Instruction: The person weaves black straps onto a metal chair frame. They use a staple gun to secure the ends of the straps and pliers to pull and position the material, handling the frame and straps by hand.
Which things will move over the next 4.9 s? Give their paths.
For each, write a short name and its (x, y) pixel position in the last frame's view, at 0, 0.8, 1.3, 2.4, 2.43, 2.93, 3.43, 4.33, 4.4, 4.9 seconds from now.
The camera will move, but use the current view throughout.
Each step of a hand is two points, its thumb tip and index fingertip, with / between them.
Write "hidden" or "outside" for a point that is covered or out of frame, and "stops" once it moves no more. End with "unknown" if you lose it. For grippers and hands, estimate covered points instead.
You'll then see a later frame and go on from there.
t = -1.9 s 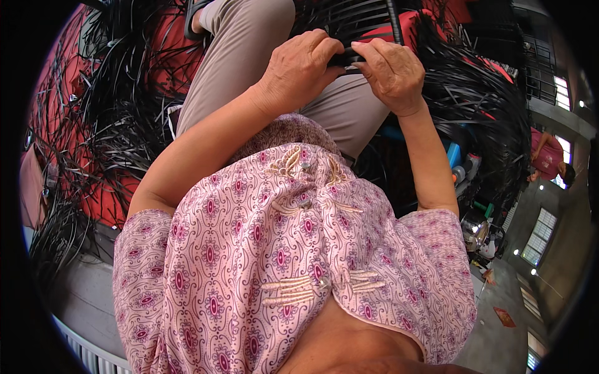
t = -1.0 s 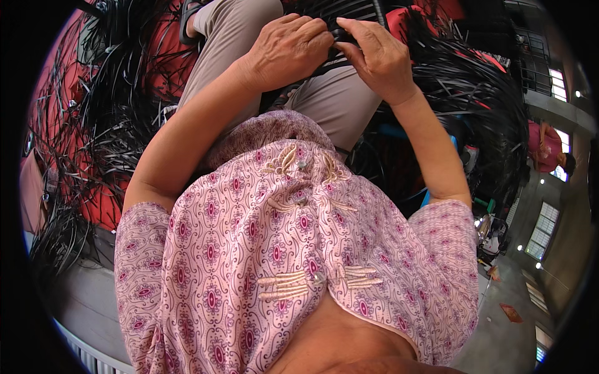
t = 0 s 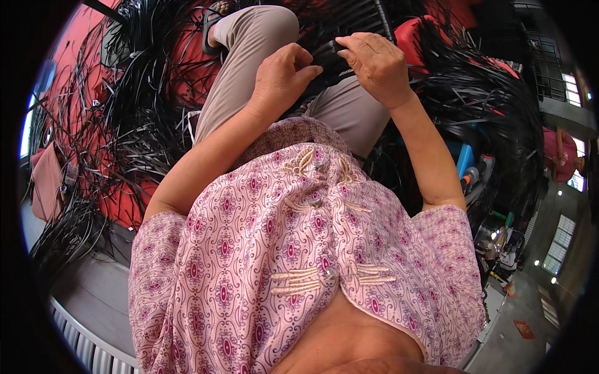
black metal chair frame with woven straps: (339, 19) (334, 20) (333, 20) (333, 16) (334, 16) (331, 11) (328, 5) stops
left hand: (318, 69)/(307, 62) (305, 69)/(305, 55) (305, 69)/(308, 59) (316, 65)/(306, 60) (316, 66)/(307, 60) (318, 67)/(308, 58) (315, 58)/(302, 52) (295, 53)/(285, 45) stops
right hand: (343, 52)/(343, 40) (338, 52)/(338, 40) (337, 51)/(337, 40) (327, 51)/(327, 39) (327, 52)/(326, 39) (326, 54)/(322, 38) (319, 48)/(316, 36) (309, 49)/(305, 36) (309, 49)/(305, 38) (320, 44)/(322, 43)

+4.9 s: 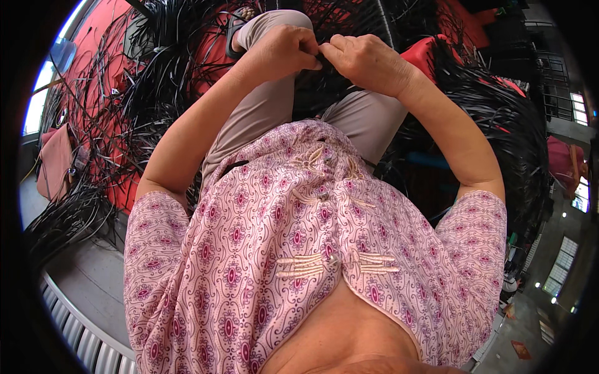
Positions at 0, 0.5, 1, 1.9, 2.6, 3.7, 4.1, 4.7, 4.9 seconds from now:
black metal chair frame with woven straps: (344, 19) (341, 19) (336, 23) (339, 36) (342, 45) (346, 36) (342, 37) (350, 28) (345, 8)
left hand: (315, 66)/(308, 55) (315, 66)/(313, 57) (321, 73)/(318, 60) (325, 74)/(323, 63) (328, 60)/(335, 72) (274, 40)/(280, 44) (283, 41)/(289, 45) (298, 46)/(303, 52) (298, 39)/(305, 45)
right hand: (339, 57)/(341, 56) (334, 58)/(329, 51) (329, 68)/(330, 56) (332, 71)/(334, 60) (405, 53)/(393, 40) (448, 78)/(423, 81) (449, 82)/(426, 84) (442, 84)/(424, 85) (440, 83)/(423, 86)

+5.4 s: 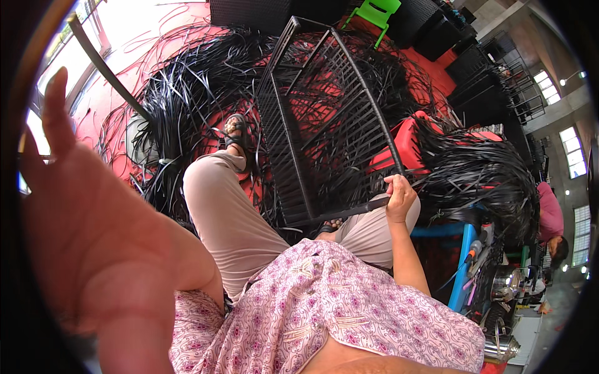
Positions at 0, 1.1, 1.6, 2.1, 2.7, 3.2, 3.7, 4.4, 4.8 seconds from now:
black metal chair frame with woven straps: (318, 126) (330, 125) (336, 154) (337, 160) (343, 124) (372, 91) (366, 61) (349, 102) (357, 68)
left hand: (127, 200)/(90, 59) (302, 224)/(288, 99) (271, 155)/(270, 131) (295, 223)/(293, 218) (279, 197)/(278, 197) (270, 153)/(286, 162) (273, 75)/(302, 85) (269, 89)/(280, 88) (300, 49)/(309, 49)
right hand: (399, 177)/(388, 183) (394, 180)/(388, 181) (395, 176)/(387, 180) (377, 190)/(378, 194) (408, 2)/(411, 20) (466, 56)/(456, 63) (471, 90)/(458, 100) (470, 146)/(451, 153) (442, 175)/(422, 178)

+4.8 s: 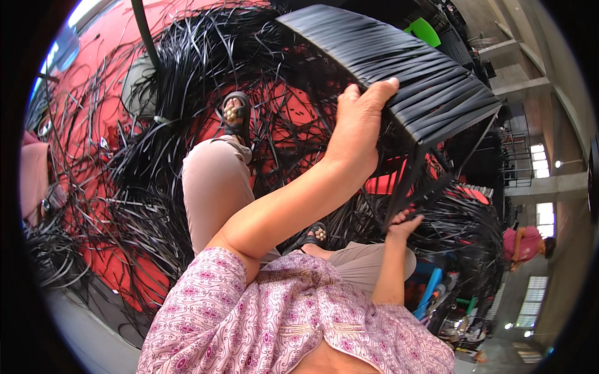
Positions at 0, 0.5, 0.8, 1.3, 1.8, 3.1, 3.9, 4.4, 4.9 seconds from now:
black metal chair frame with woven straps: (398, 103) (353, 115) (359, 128) (366, 128) (349, 132) (348, 148) (364, 180) (364, 187) (359, 163)
left hand: (392, 81)/(392, 82) (401, 159)/(390, 144) (397, 182)/(384, 167) (381, 195)/(366, 179) outside/(289, 0) (230, 53)/(208, 55) (329, 127)/(326, 98) (373, 206)/(387, 185) (384, 191)/(392, 168)
right hand: (426, 215)/(408, 213) (368, 188)/(352, 186) (390, 200)/(374, 191) (403, 207)/(395, 198) (383, 238)/(377, 229) (426, 210)/(418, 203) (415, 217)/(408, 213) (416, 219)/(409, 213) (423, 206)/(415, 200)

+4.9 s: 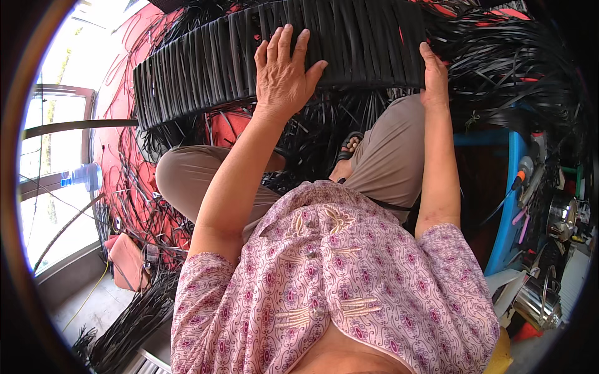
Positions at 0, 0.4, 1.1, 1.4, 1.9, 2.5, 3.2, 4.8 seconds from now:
black metal chair frame with woven straps: (276, 58) (287, 54) (304, 24) (309, 19) (306, 18) (307, 16) (307, 14) (253, 117)
left hand: (323, 62)/(306, 32) (321, 47)/(302, 15) (308, 12)/outside (314, 33)/outside (312, 34)/outside (316, 34)/outside (316, 32)/outside (276, 112)/(277, 83)
right hand: (424, 44)/(414, 43) (444, 38)/(429, 36) (393, 120)/(393, 119) (370, 107)/(372, 108) (374, 118)/(376, 117) stops

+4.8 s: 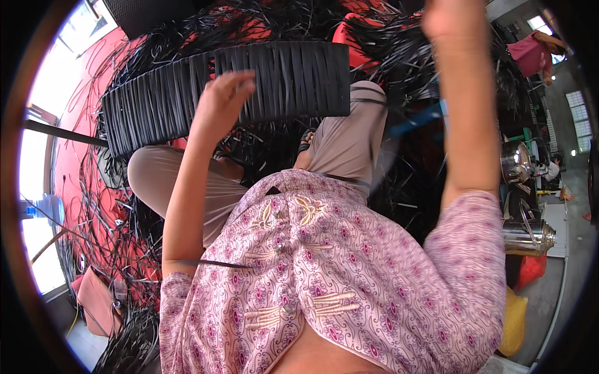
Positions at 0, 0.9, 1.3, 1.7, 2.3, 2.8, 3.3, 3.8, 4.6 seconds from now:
long black strap: (398, 103) (295, 63) (137, 89) (343, 129) (357, 114) (352, 137) (314, 139) (308, 137) (305, 143)
left hand: (260, 84)/(261, 66) (49, 143)/(52, 157) (66, 108)/(78, 104) (336, 153)/(322, 143) (294, 118)/(288, 120) (318, 139)/(317, 135) (281, 142)/(276, 139) (282, 134)/(277, 130) (281, 131)/(288, 135)
right hand: outside (496, 95)/(492, 103) (395, 175)/(394, 186) (393, 107)/(370, 57) (448, 119)/(442, 113) (403, 149)/(410, 109) (338, 144)/(336, 137) (333, 146)/(327, 143) (321, 139)/(312, 148)

